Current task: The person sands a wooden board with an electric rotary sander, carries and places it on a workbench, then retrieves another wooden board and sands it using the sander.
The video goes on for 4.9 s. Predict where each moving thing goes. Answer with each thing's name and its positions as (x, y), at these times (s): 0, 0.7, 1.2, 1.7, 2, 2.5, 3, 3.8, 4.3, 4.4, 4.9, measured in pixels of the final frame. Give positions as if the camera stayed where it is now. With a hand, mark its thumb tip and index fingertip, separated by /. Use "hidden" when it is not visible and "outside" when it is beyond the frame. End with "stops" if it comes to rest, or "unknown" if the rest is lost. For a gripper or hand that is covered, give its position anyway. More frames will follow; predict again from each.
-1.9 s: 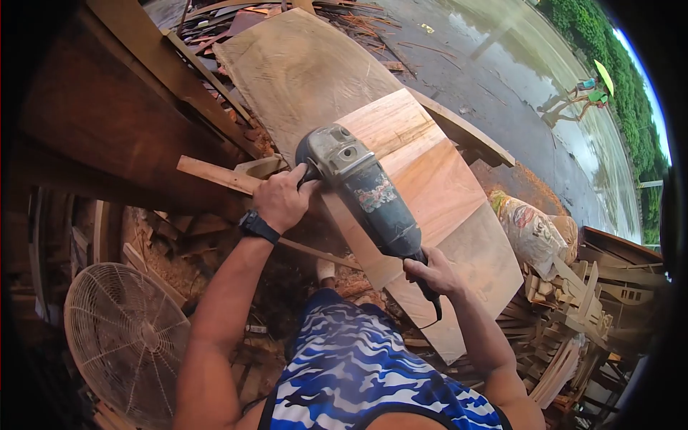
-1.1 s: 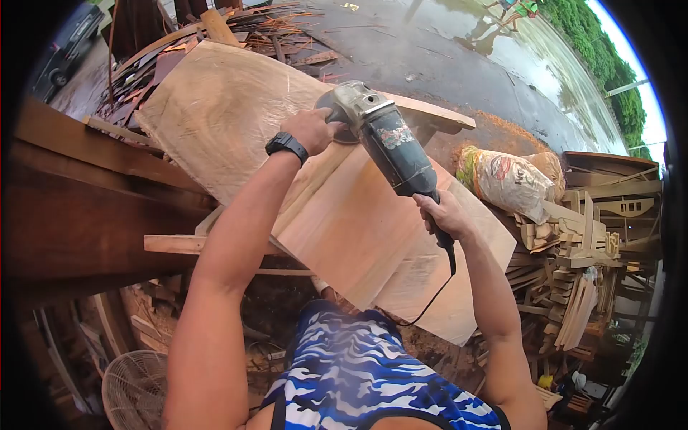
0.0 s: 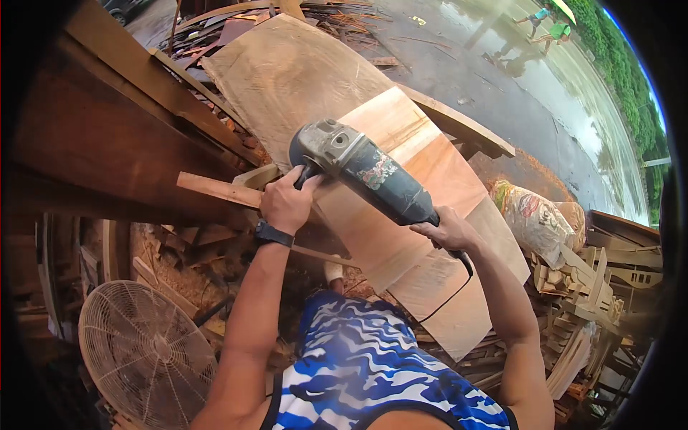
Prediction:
electric rotary sander: (371, 175) (443, 143) (478, 198) (475, 187) (447, 144) (453, 179) (494, 243) (488, 202) (477, 199) (482, 206) (508, 240)
left hand: (320, 172)/(304, 165) (404, 116)/(388, 110) (454, 166)/(439, 157) (450, 151)/(437, 141) (413, 111)/(399, 103) (428, 139)/(417, 127) (481, 206)/(472, 193) (467, 166)/(455, 151) (447, 165)/(430, 149) (454, 175)/(439, 159) (485, 206)/(472, 193)
right hand: (412, 224)/(424, 227) (456, 194)/(463, 211) (477, 250)/(480, 267) (474, 236)/(475, 255) (453, 193)/(457, 212) (451, 231)/(449, 244) (479, 292)/(475, 301) (480, 253)/(478, 267) (476, 250)/(477, 266) (481, 259)/(482, 274) (504, 283)/(503, 294)

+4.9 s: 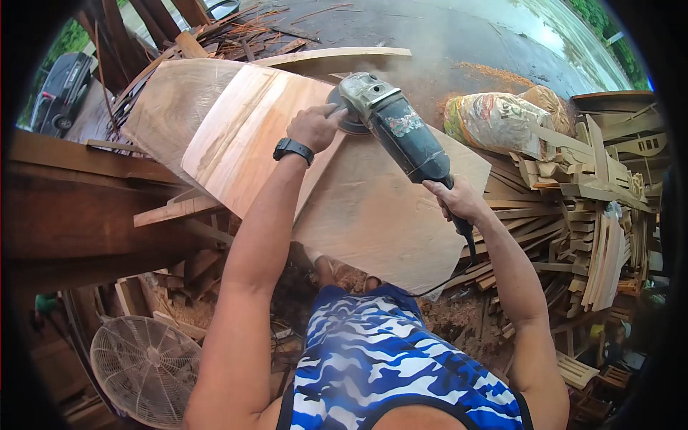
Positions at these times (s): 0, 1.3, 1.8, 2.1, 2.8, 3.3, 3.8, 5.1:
electric rotary sander: (400, 129) (332, 208) (326, 232) (351, 225) (364, 143) (293, 191) (332, 138) (230, 184)
left hand: (345, 109)/(335, 106) (277, 226)/(264, 219) (275, 256)/(262, 248) (297, 243)/(283, 235) (312, 152)/(302, 148) (247, 218)/(239, 215) (278, 138)/(268, 137) (187, 181)/(184, 181)
right hand: (424, 180)/(437, 196) (389, 246)/(404, 241) (385, 265)/(400, 253) (407, 263)/(418, 252) (422, 172)/(433, 178) (360, 209)/(380, 204) (380, 175)/(400, 183) (260, 227)/(285, 227)

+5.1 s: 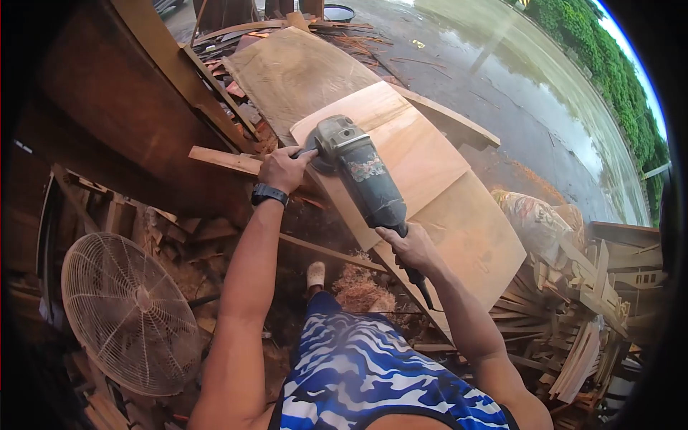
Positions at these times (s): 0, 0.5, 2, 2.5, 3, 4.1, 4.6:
electric rotary sander: (362, 175) (389, 140) (402, 143) (439, 213) (386, 189) (465, 222) (431, 251)
left hand: (316, 148)/(302, 145) (359, 108)/(346, 107) (376, 110)/(365, 111) (421, 168)/(410, 166) (355, 151)/(347, 146) (438, 193)/(417, 188) (392, 235)/(372, 225)
right hand: (379, 227)/(389, 236) (389, 187)/(396, 209) (398, 191)/(404, 213) (422, 266)/(421, 278) (380, 248)/(385, 250) (470, 270)/(475, 283) (444, 300)/(454, 312)

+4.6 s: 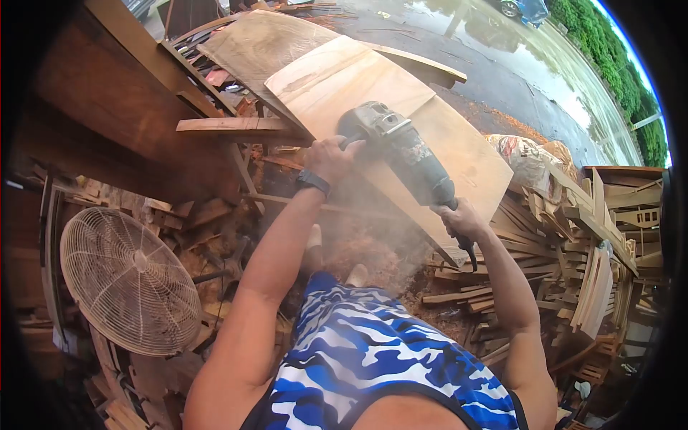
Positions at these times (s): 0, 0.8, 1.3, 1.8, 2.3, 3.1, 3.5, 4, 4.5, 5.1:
electric rotary sander: (405, 154) (325, 92) (343, 58) (379, 58) (323, 65) (388, 69) (369, 48) (319, 71) (396, 82) (410, 126)
left hand: (364, 141)/(346, 141) (285, 86)/(274, 93) (310, 49)/(300, 56) (350, 42)/(338, 49) (291, 62)/(283, 68) (360, 49)/(348, 56) (342, 35)/(331, 41) (279, 73)/(273, 77) (369, 60)/(355, 64) (369, 112)/(356, 105)
right hand: (431, 204)/(446, 217) (350, 128)/(368, 144) (356, 89)/(371, 106) (386, 87)/(397, 102) (339, 102)/(350, 113) (393, 101)/(402, 116) (377, 74)/(390, 90) (336, 109)/(351, 123) (393, 114)/(401, 137) (409, 179)/(416, 185)

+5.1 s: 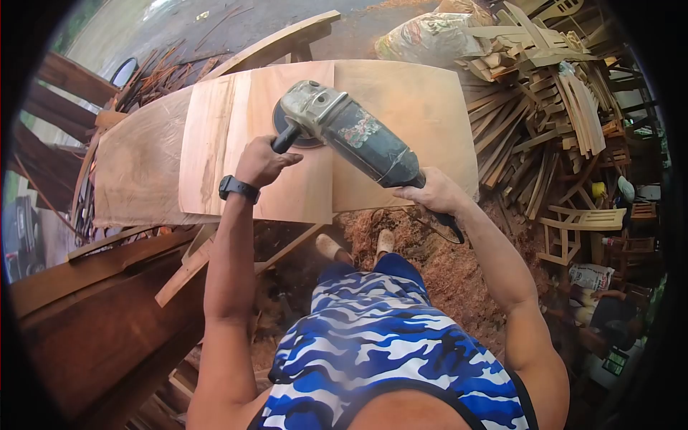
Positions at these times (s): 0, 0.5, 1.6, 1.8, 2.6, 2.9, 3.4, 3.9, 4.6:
electric rotary sander: (353, 134) (305, 193) (419, 123) (417, 127) (439, 121) (440, 120) (434, 108) stops
pale wooden board with grain streak: (258, 140) (258, 140) (258, 140) (258, 140) (239, 136) (226, 133) (261, 342) outside outside
left hand: (299, 153)/(279, 154) (267, 206)/(252, 185) (524, 176)/(518, 173) (390, 195)/(375, 198) (276, 183)/(284, 168) (254, 171)/(258, 164) (399, 394)/(394, 389) outside (506, 427)/outside
right hand: (398, 191)/(402, 184) (392, 247)/(382, 232) (455, 216)/(449, 218) (441, 213)/(434, 212) (461, 206)/(468, 193) (443, 213)/(451, 194) (450, 253)/(422, 234) (452, 327)/(435, 327) (459, 427)/outside

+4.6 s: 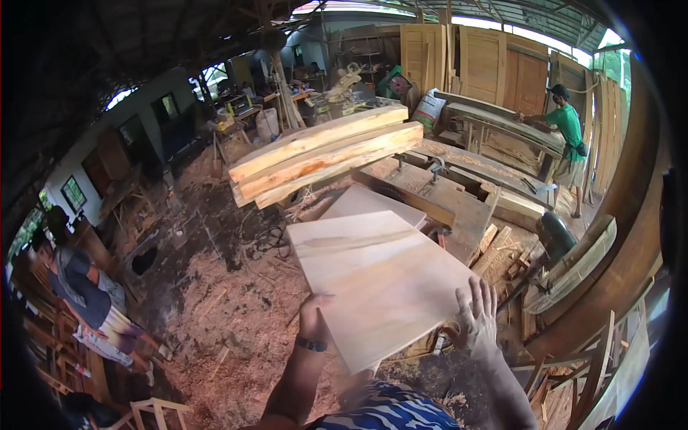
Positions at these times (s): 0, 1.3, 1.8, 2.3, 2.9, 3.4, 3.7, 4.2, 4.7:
pale wooden board with grain streak: (382, 279) (351, 243) (363, 228) (364, 225) (364, 225) hidden hidden hidden hidden
left hand: (321, 291)/(336, 276) (310, 267)/(319, 277) (341, 246)/(325, 258) (353, 282)/(350, 293) (375, 404)/(375, 408) (421, 425)/(418, 425) outside outside outside
right hand: (452, 325)/(463, 286) (385, 265)/(403, 245) (400, 322)/(422, 315) (413, 369)/(425, 373) outside outside outside unknown

